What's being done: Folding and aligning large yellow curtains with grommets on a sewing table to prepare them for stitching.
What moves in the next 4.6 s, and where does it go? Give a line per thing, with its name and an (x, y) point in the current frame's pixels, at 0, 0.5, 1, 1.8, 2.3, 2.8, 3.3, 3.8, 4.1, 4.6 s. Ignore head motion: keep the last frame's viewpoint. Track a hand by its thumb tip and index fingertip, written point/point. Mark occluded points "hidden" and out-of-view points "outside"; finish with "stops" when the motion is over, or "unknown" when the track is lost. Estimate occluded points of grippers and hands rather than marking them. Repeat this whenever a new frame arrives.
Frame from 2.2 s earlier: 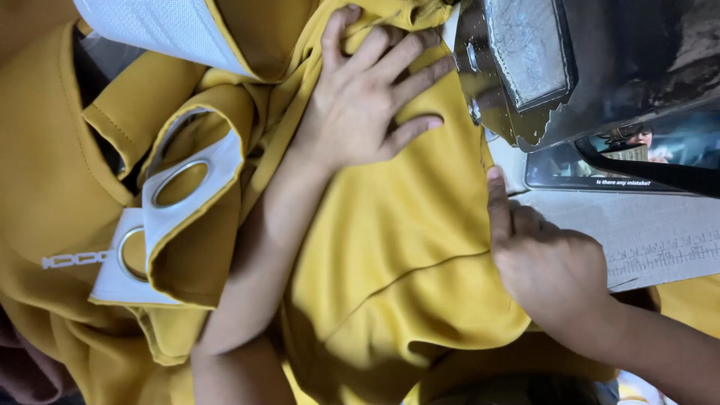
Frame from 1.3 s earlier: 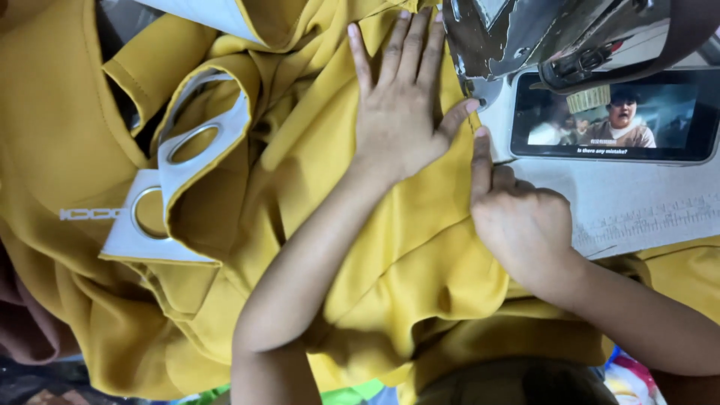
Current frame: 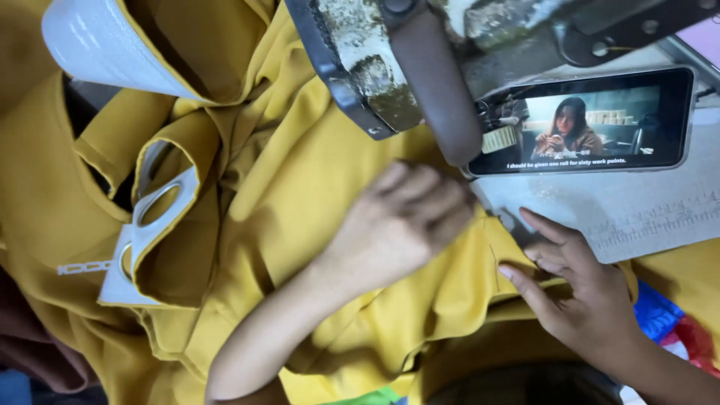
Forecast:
yellow curtain with grommets: (315, 214) (315, 218) (306, 219) (309, 213) (306, 212) (304, 211) (306, 205) stops
left hand: (465, 213)/(472, 214) (479, 221)/(492, 210) (484, 214)/(479, 219) (488, 225)/(491, 219) (483, 229)/(484, 214) (486, 226)/(483, 224) (457, 220)/(473, 213) (470, 231)/(480, 208) (465, 224)/(491, 193) (480, 230)/(489, 211)
right hand: (510, 277)/(531, 255) (509, 257)/(523, 246) (492, 242)/(502, 222) (489, 236)/(489, 223) (478, 231)/(488, 225) (485, 237)/(506, 235) (482, 240)/(503, 236) (484, 252)/(520, 232) (503, 244)/(542, 240) (503, 244)/(533, 227)

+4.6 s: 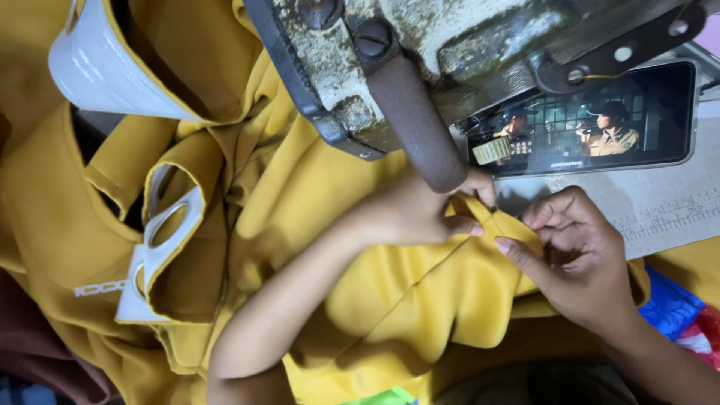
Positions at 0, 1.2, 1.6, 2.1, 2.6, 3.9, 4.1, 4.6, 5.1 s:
yellow curtain with grommets: (309, 214) (304, 228) (304, 228) (299, 233) (291, 233) (285, 229) stops
left hand: (480, 233)/(488, 215) (462, 219)/(479, 204) (458, 219)/(482, 209) (408, 162)/(435, 136) (432, 197)/(437, 161) (422, 202)/(424, 156) (425, 204)/(428, 157) (422, 205)/(427, 156) (421, 200)/(424, 155)
right hand: (504, 247)/(534, 228) (510, 233)/(496, 220) (495, 243)/(491, 223) (510, 259)/(487, 231) (508, 262)/(481, 235) (472, 264)/(461, 242) (470, 265)/(459, 243) (473, 263)/(460, 240) (475, 259)/(461, 234)

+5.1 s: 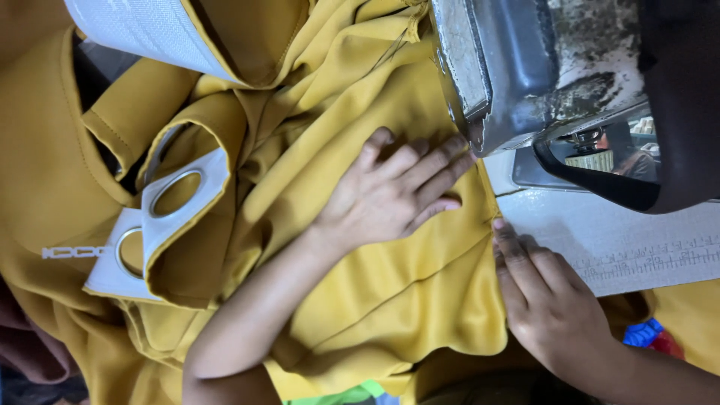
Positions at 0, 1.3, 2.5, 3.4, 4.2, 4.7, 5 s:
yellow curtain with grommets: (304, 208) (319, 201) (317, 195) (315, 210) (314, 231) (331, 248) (312, 254)
left hand: (462, 200)/(474, 153) (426, 115)/(445, 94) (406, 87)/(420, 71) (350, 299)/(305, 242) (242, 88)/(196, 59) (288, 136)/(296, 138) (448, 90)/(418, 29)
right hand: (508, 268)/(496, 240) (476, 194)/(465, 170) (481, 173)/(464, 136) (515, 281)/(545, 222) outside (559, 281)/(593, 261) (539, 294)/(554, 280)

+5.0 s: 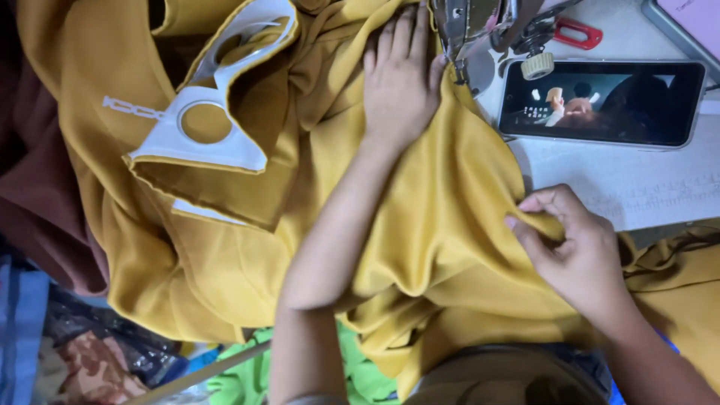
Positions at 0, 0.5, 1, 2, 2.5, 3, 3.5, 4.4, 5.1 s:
yellow curtain with grommets: (326, 180) (363, 183) (329, 184) (345, 209) (343, 196) (338, 182) (336, 168) (335, 185) (351, 192)
left hand: (446, 56)/(423, 6) (454, 100)/(445, 71) (467, 204)/(487, 158) (437, 194)/(468, 139) (426, 162)/(454, 110) (422, 126)/(448, 80) (413, 97)/(439, 53) (333, 220)/(295, 163) (457, 101)/(447, 88)
right hand: (514, 223)/(527, 211) (509, 271)/(520, 237) (519, 277)/(518, 244) (533, 280)/(493, 233) (510, 256)/(486, 206) (502, 227)/(479, 175) (490, 207)/(479, 148) (459, 182)/(470, 119) (496, 276)/(525, 207)

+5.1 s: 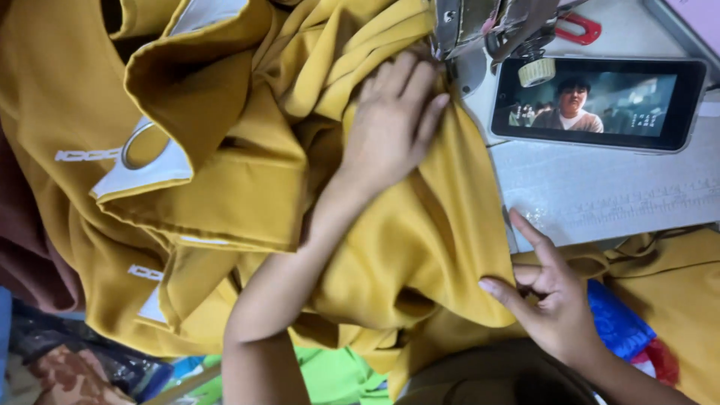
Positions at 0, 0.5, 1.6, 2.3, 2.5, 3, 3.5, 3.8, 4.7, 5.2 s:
yellow curtain with grommets: (332, 197) (328, 198) (341, 222) (338, 188) (341, 178) (342, 169) (345, 172) (314, 169) (338, 192) (356, 200)
left hand: (446, 98)/(435, 82) (443, 126)/(452, 89) (432, 194)/(462, 126) (434, 129)/(411, 22) (440, 106)/(412, 3) (426, 62)/outside (347, 219)/(305, 167) (279, 158)/(252, 122) (413, 99)/(418, 42) (426, 77)/(419, 25)
right hand: (487, 282)/(517, 208) (478, 294)/(515, 235) (493, 275)/(476, 230) (489, 220)/(476, 184) (498, 202)/(477, 170) (488, 181)/(465, 136) (468, 200)/(469, 153) (431, 299)/(425, 243) (461, 330)/(448, 305) (490, 286)/(493, 260)

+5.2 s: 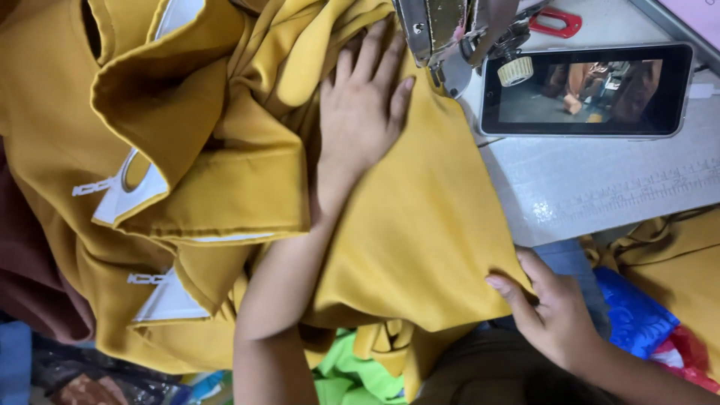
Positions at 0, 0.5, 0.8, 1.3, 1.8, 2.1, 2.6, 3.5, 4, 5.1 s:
yellow curtain with grommets: (354, 208) (321, 194) (319, 189) (314, 193) (315, 196) (319, 192) (317, 189) (312, 183) (338, 194) (320, 189)
left hand: (412, 81)/(400, 32) (458, 167)/(465, 116) (450, 186)/(465, 132) (434, 169)/(466, 145) (448, 175)/(454, 129) (452, 182)/(453, 123) (447, 171)/(446, 114) (434, 146)/(436, 108) (422, 102)/(402, 20) (441, 170)/(474, 137)
right hand: (496, 283)/(497, 257) (503, 285)/(506, 250) (496, 290)/(497, 260) (486, 291)/(485, 258) (497, 292)/(491, 255) (499, 293)/(492, 254) (485, 286)/(482, 243) (471, 246)/(464, 200) (466, 222)/(460, 176) (494, 281)/(495, 241)

